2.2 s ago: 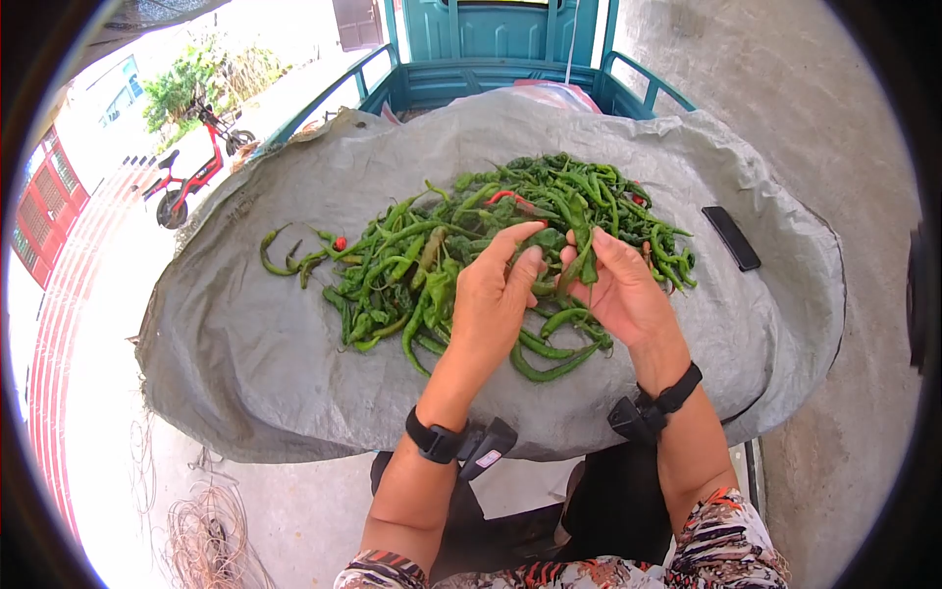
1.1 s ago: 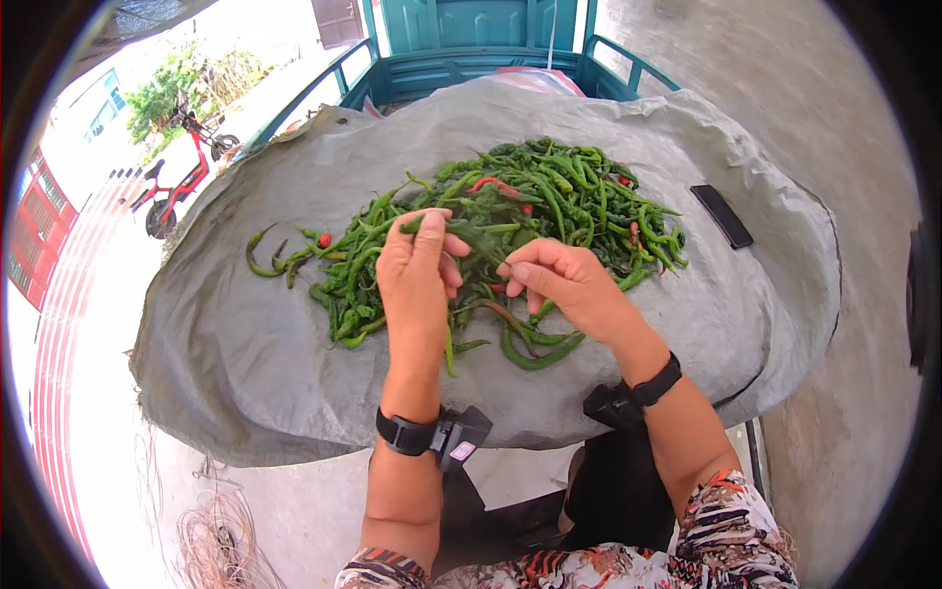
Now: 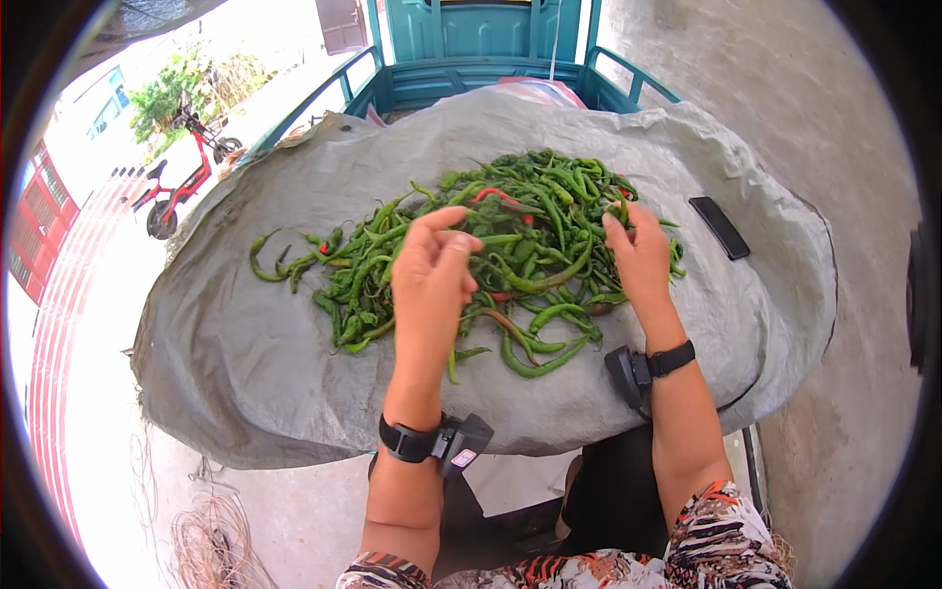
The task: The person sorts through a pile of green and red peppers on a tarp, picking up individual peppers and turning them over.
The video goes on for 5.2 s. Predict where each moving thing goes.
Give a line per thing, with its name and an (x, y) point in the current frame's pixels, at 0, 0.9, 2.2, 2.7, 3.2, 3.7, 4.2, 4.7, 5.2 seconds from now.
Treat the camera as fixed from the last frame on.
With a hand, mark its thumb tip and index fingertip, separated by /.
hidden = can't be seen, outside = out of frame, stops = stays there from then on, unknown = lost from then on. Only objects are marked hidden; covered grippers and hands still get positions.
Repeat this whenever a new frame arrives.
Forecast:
dark green pepper: hidden (553, 223) (415, 237) hidden hidden hidden hidden hidden hidden
small green pepper: (621, 215) (611, 278) hidden hidden hidden hidden hidden hidden hidden
long dark green pepper: hidden hidden hidden hidden (575, 220) (565, 237) hidden hidden hidden
left hand: (463, 237)/(462, 213) (531, 249)/(550, 257) (387, 226)/(370, 209) (439, 232)/(439, 214) (505, 256)/(497, 233) (508, 241)/(514, 239) (395, 225)/(387, 206) (486, 251)/(490, 236) (526, 257)/(524, 245)
right hand: (610, 220)/(613, 214) (594, 219)/(563, 225) (580, 232)/(572, 227) (542, 249)/(537, 229) (625, 202)/(607, 206) (618, 207)/(596, 215) (562, 237)/(551, 228) (550, 241)/(545, 229) (589, 210)/(585, 200)

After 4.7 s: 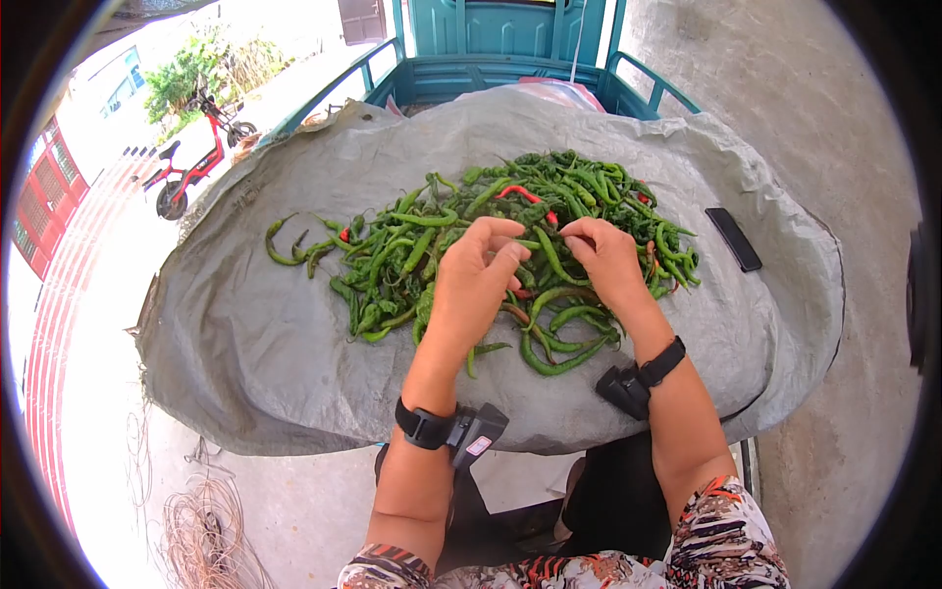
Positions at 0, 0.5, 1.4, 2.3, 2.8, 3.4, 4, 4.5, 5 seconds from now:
dark brownish pepper: hidden hidden (581, 216) (464, 192) (469, 204) (475, 217) stops
wrinkled green pepper: hidden hidden hidden hidden (565, 219) (568, 240) hidden hidden hidden
straight light green pepper: hidden hidden hidden hidden hidden hidden hidden (548, 250) (522, 238)
left hand: (516, 246)/(519, 231) (556, 255)/(552, 242) (518, 243)/(510, 219) (466, 209)/(448, 193) (493, 229)/(492, 211) (555, 266)/(546, 262) (546, 282)/(548, 257) (529, 235)/(522, 224) (481, 212)/(473, 204)
right hand: (574, 241)/(569, 229) (618, 213)/(614, 202) (612, 213)/(601, 212) (599, 220)/(590, 200) (603, 219)/(593, 208) (615, 222)/(601, 211) (660, 216)/(652, 207) (604, 223)/(571, 229) (568, 263)/(553, 280)

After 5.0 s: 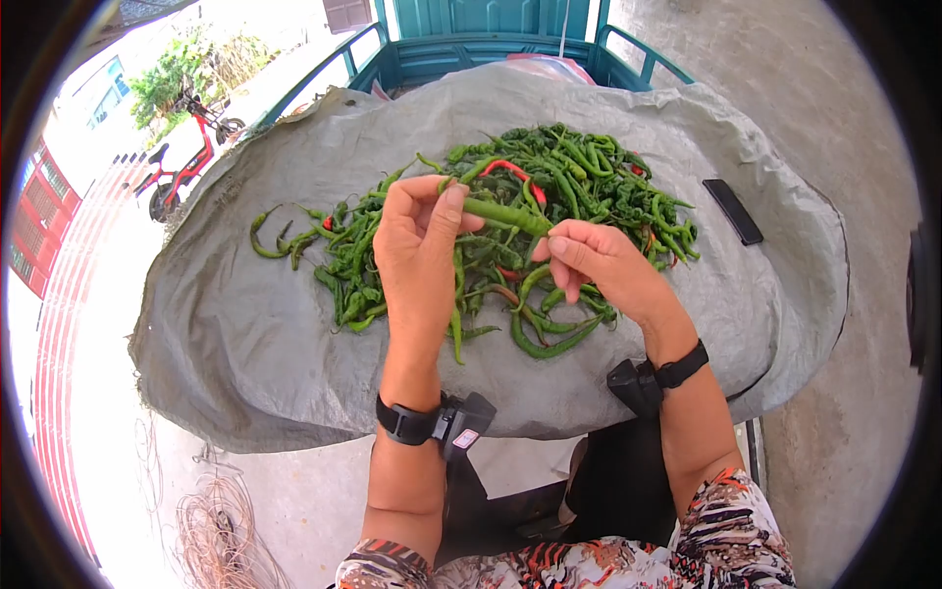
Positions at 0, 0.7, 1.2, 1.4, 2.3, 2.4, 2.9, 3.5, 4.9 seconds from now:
stubby green pepper: hidden hidden (483, 251) (504, 255) hidden hidden hidden hidden hidden
stubby dark green pepper: hidden hidden hidden hidden hidden (501, 243) (514, 247) (572, 218) hidden
left hand: (456, 190)/(448, 181) (466, 258)/(432, 245) (455, 259)/(442, 253) (490, 269)/(481, 256) (494, 276)/(492, 252) (490, 251)/(479, 234) (482, 212)/(489, 213) (496, 275)/(513, 259) (552, 301)/(549, 276)
right hand: (555, 239)/(540, 258) (573, 225)/(552, 224) (552, 239)/(532, 245) (545, 239)/(522, 246) (588, 209)/(572, 204) (563, 222)/(547, 219) (536, 258)/(526, 246) (590, 212)/(577, 198) (639, 184)/(621, 178)

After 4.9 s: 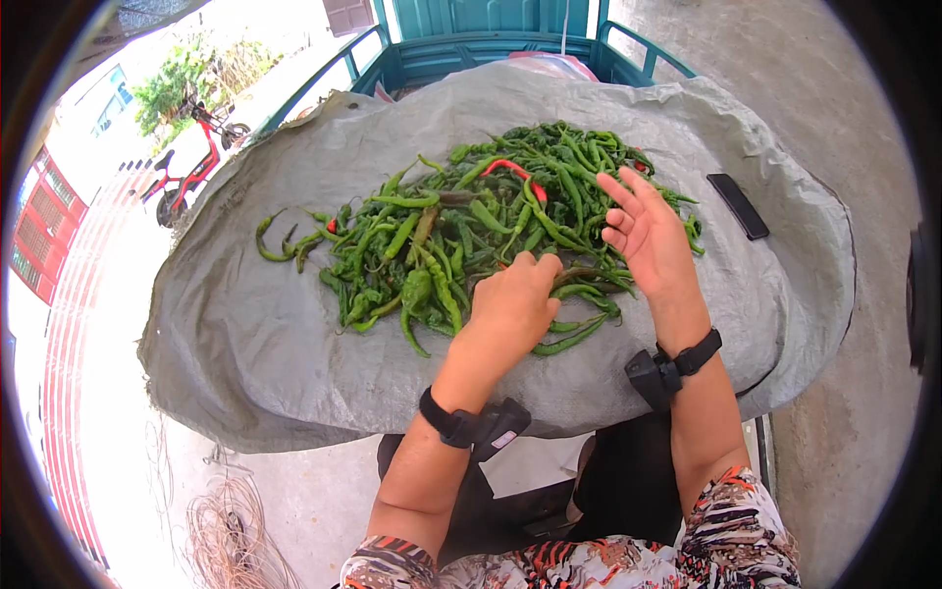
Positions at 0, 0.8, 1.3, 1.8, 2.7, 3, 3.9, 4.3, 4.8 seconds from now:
long curved green-brown pepper: (571, 274) (508, 165) (563, 211) hidden hidden hidden hidden hidden hidden
wide bumpy green pepper: (417, 289) (417, 289) (432, 270) (452, 247) (587, 160) hidden hidden hidden hidden
large smooth dark green pepper: hidden hidden hidden hidden hidden hidden (486, 218) (586, 175) (586, 175)
left hand: (554, 300)/(550, 275) (506, 233)/(496, 218) (429, 291)/(403, 272) (452, 276)/(442, 234) (473, 269)/(472, 232) (478, 263)/(477, 245) (437, 193)/(440, 206) (484, 269)/(480, 254) (459, 268)/(469, 256)
right hand: (639, 180)/(621, 175) (537, 255)/(537, 277) (611, 194)/(599, 202) (632, 184)/(628, 175) (622, 181)/(611, 165) (585, 209)/(571, 200) (529, 258)/(519, 264) (598, 203)/(576, 197) (558, 234)/(541, 234)

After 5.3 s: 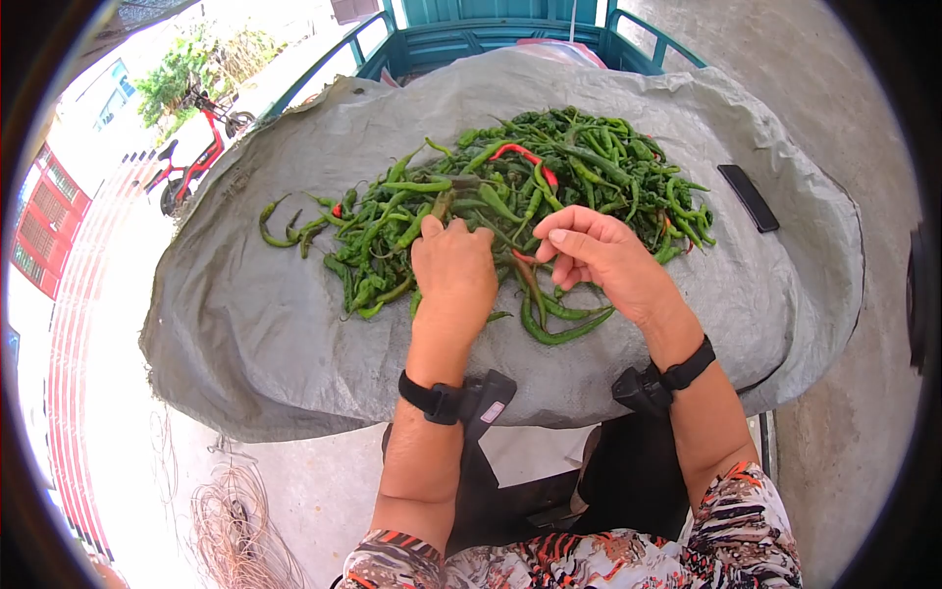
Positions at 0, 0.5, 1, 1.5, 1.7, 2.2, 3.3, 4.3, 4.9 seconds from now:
short green pepper: hidden hidden (551, 217) (526, 187) (581, 173) hidden hidden hidden hidden
slender green pepper with brown tip: hidden hidden hidden hidden hidden hidden (546, 296) (507, 183) hidden
left hand: (474, 255)/(481, 238) (484, 245)/(494, 231) (543, 208)/(537, 198) (495, 186)/(484, 184) (498, 269)/(502, 240) (522, 243)/(513, 238) (517, 282)/(535, 264) (521, 213)/(513, 195) (534, 254)/(525, 243)
right hand: (556, 234)/(540, 236) (551, 238)/(535, 244) (551, 237)/(553, 202) (565, 219)/(552, 232) (608, 180)/(590, 177) (565, 225)/(553, 220) (605, 193)/(599, 180) (562, 219)/(556, 234) (576, 213)/(565, 205)

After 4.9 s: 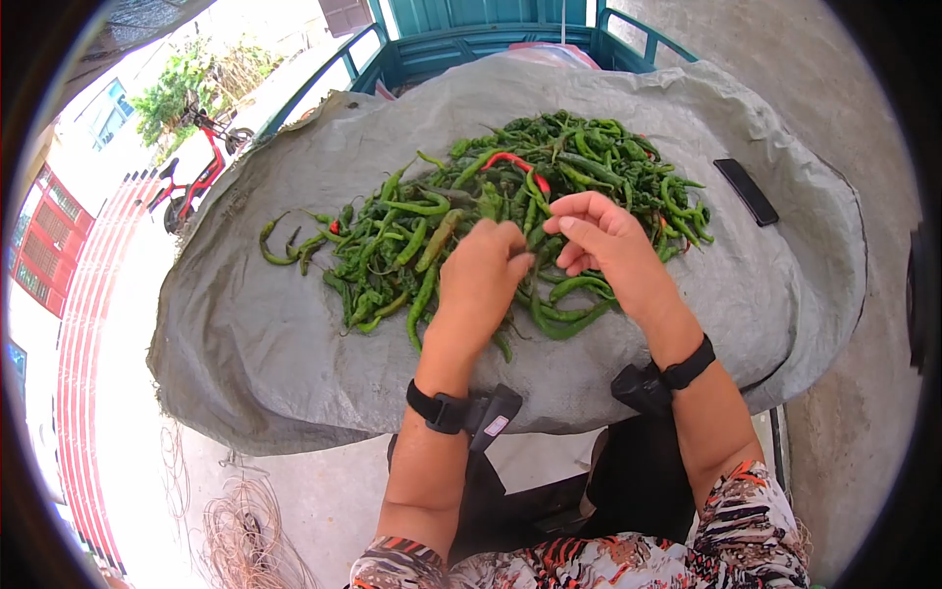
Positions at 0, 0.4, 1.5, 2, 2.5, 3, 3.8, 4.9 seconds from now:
left hand: (527, 263)/(517, 252) (547, 251)/(527, 252) (526, 247)/(524, 238) (539, 278)/(547, 265) (548, 281)/(538, 261) (545, 272)/(541, 249) (507, 262)/(500, 226) (514, 248)/(507, 231)
right hand: (565, 220)/(554, 212) (546, 232)/(546, 223) (565, 252)/(566, 243) (580, 212)/(578, 196) (576, 236)/(574, 224) (572, 260)/(571, 249) (565, 231)/(558, 208) (602, 184)/(587, 175)

